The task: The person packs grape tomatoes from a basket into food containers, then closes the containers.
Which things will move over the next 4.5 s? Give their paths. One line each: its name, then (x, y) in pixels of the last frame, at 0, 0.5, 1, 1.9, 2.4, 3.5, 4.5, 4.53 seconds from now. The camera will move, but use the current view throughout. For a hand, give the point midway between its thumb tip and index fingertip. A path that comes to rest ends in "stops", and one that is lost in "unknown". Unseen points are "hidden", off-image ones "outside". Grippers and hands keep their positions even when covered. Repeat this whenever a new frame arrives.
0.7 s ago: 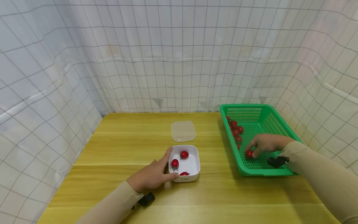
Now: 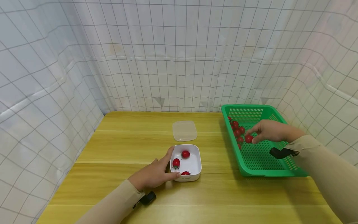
red grape tomato: (249, 139) (242, 133) (228, 134) (202, 144) (192, 149) (186, 154) (195, 162) (195, 162)
right hand: (242, 140) (235, 135) (222, 137) (196, 145) (186, 151) (180, 156) (192, 137) (194, 135)

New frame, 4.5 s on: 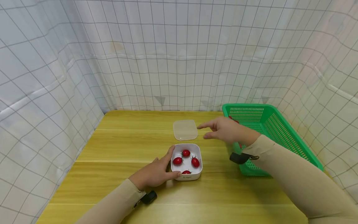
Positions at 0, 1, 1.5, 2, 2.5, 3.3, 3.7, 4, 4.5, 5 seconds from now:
right hand: (195, 134) (239, 126) (239, 128) (237, 129) (238, 130) stops

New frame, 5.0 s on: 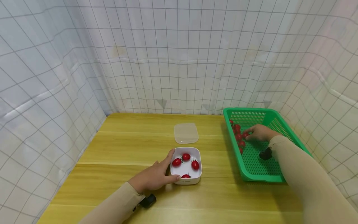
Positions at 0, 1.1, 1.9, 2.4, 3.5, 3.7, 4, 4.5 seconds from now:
red grape tomato: (246, 136) (248, 132) (238, 119) (216, 129) (194, 150) (193, 150) (192, 152) (190, 153)
right hand: (239, 136) (240, 133) (230, 120) (208, 131) (187, 153) (186, 153) (184, 154) (182, 155)

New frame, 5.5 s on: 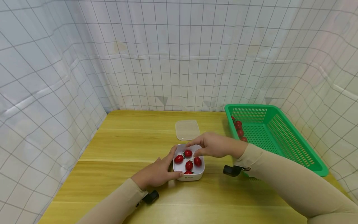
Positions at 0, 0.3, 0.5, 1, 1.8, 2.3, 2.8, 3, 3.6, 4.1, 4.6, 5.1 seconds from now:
right hand: (184, 151) (198, 128) (213, 116) (235, 127) (238, 141) stops

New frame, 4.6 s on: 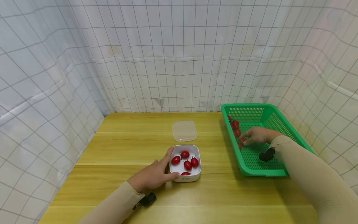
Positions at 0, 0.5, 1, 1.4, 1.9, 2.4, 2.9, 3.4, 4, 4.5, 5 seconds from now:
red grape tomato: (242, 141) (242, 141) (244, 139) (245, 136) (246, 127) (242, 125) (227, 126) (207, 134) (192, 145) (188, 150) (185, 155)
right hand: (235, 141) (235, 141) (236, 140) (237, 137) (238, 128) (232, 126) (219, 128) (200, 137) (186, 148) (181, 152) (179, 154)

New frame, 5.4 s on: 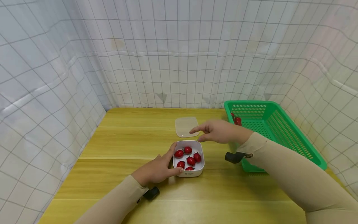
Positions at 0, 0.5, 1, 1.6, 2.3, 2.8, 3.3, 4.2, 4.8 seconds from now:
right hand: (188, 137) (225, 114) (234, 127) (235, 130) stops

